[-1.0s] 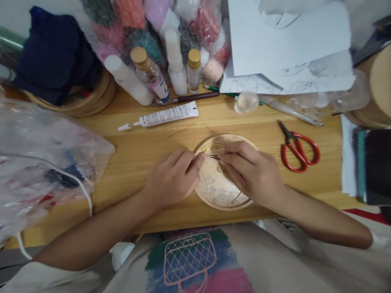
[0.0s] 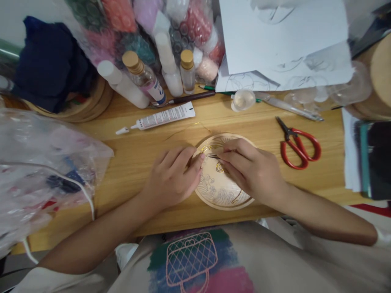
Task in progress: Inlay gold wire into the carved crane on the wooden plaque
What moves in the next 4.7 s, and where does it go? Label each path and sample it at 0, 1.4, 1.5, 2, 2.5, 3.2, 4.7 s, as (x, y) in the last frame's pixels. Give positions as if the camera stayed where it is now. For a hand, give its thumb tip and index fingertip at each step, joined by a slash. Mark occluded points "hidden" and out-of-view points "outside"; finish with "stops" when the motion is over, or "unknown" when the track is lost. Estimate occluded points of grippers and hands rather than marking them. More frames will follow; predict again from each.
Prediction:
black metal tweezers: (220, 158) (218, 157) (218, 157) (218, 157) (218, 157) (221, 156) (229, 150)
right hand: (224, 159)/(219, 159) (223, 160)/(214, 157) (222, 159)/(215, 158) (221, 159)/(217, 161) (222, 160)/(217, 159) (225, 158)/(220, 156) (229, 153)/(223, 150)

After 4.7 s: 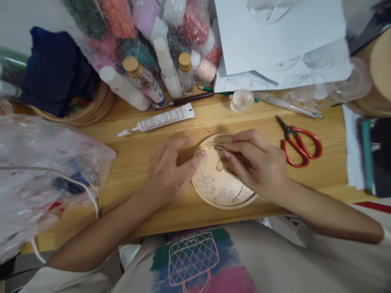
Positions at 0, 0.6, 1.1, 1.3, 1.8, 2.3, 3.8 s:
black metal tweezers: (229, 149) (224, 153) (222, 155) (221, 155) (222, 155) (221, 155) (226, 154)
right hand: (229, 152)/(223, 149) (224, 156)/(219, 152) (223, 157)/(218, 152) (223, 157)/(218, 152) (223, 157)/(218, 153) (222, 158)/(218, 153) (225, 156)/(219, 153)

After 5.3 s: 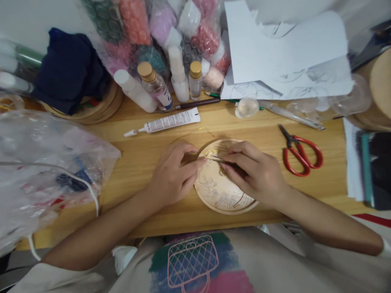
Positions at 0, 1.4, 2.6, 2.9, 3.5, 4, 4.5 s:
black metal tweezers: (222, 161) (236, 158) (214, 163) stops
left hand: (194, 165)/(206, 161) (200, 171)/(201, 168) (201, 173)/(202, 168) (202, 173)/(201, 169) (202, 172)/(200, 170) stops
right hand: (225, 164)/(221, 160) (230, 159)/(223, 152) (219, 166)/(212, 167) (219, 167)/(211, 167) (219, 167)/(211, 167) stops

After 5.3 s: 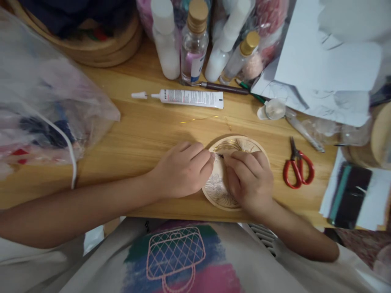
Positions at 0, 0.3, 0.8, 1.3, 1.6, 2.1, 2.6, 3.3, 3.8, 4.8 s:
black metal tweezers: (224, 156) (229, 157) (231, 156) (233, 156) (233, 156) (233, 156) (233, 156) (238, 155) (277, 133) (266, 129)
left hand: (211, 160)/(207, 162) (211, 160)/(207, 162) (208, 162)/(215, 158) (208, 161)/(217, 158) (210, 162)/(218, 160) (210, 162)/(220, 157) (210, 161)/(222, 155) (208, 159)/(218, 153) (213, 164)/(222, 149) (216, 180)/(220, 157)
right hand: (228, 163)/(219, 161) (232, 162)/(227, 159) (232, 162)/(230, 157) (235, 162)/(231, 156) (235, 162)/(231, 156) (236, 161)/(230, 156) (234, 161)/(230, 156) (238, 160)/(235, 154) (276, 132)/(271, 130) (267, 133)/(259, 131)

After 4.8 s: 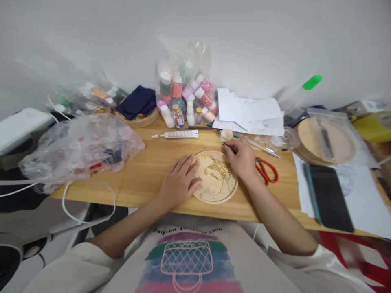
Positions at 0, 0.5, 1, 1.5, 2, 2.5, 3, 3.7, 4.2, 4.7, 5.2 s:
black metal tweezers: (227, 145) (226, 147) (232, 152) (232, 152) (232, 152) (232, 152) (232, 152) (232, 152) (232, 152) (232, 152) (230, 145)
left hand: (199, 180)/(199, 164) (192, 174)/(191, 155) (186, 169)/(185, 172) (182, 166)/(183, 173) (179, 163)/(181, 166) (180, 163)/(182, 166) (180, 163)/(183, 169) (181, 164)/(184, 170) (182, 164)/(184, 170) (183, 165)/(185, 170) (184, 165)/(186, 165)
right hand: (226, 146)/(224, 146) (225, 148)/(223, 147) (294, 169)/(302, 169) (305, 183)/(347, 183) (311, 187)/(364, 190) (275, 183)/(290, 171) (323, 216)/(352, 217) (323, 207)/(358, 207) (310, 195)/(346, 188) (269, 166)/(276, 156) (226, 147)/(227, 147)

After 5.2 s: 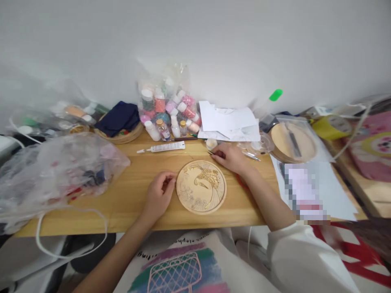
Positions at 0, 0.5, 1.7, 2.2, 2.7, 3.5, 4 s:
black metal tweezers: (216, 154) (217, 156) (215, 156) (214, 156) (214, 154) (212, 168) (215, 167)
thin gold wire strand: (174, 156) hidden (183, 154) (184, 157) (195, 166) (200, 170) (202, 168)
left hand: (173, 179)/(176, 179) (183, 154)/(186, 153) (185, 154)/(185, 154) (186, 155)/(186, 156) (196, 165)/(199, 165) (200, 169)/(206, 172) (201, 166)/(204, 169)
right hand: (213, 156)/(213, 156) (214, 158)/(216, 158) (212, 157)/(216, 158) (212, 157)/(216, 157) (210, 157)/(208, 155) (205, 169)/(206, 171) (212, 168)/(207, 169)

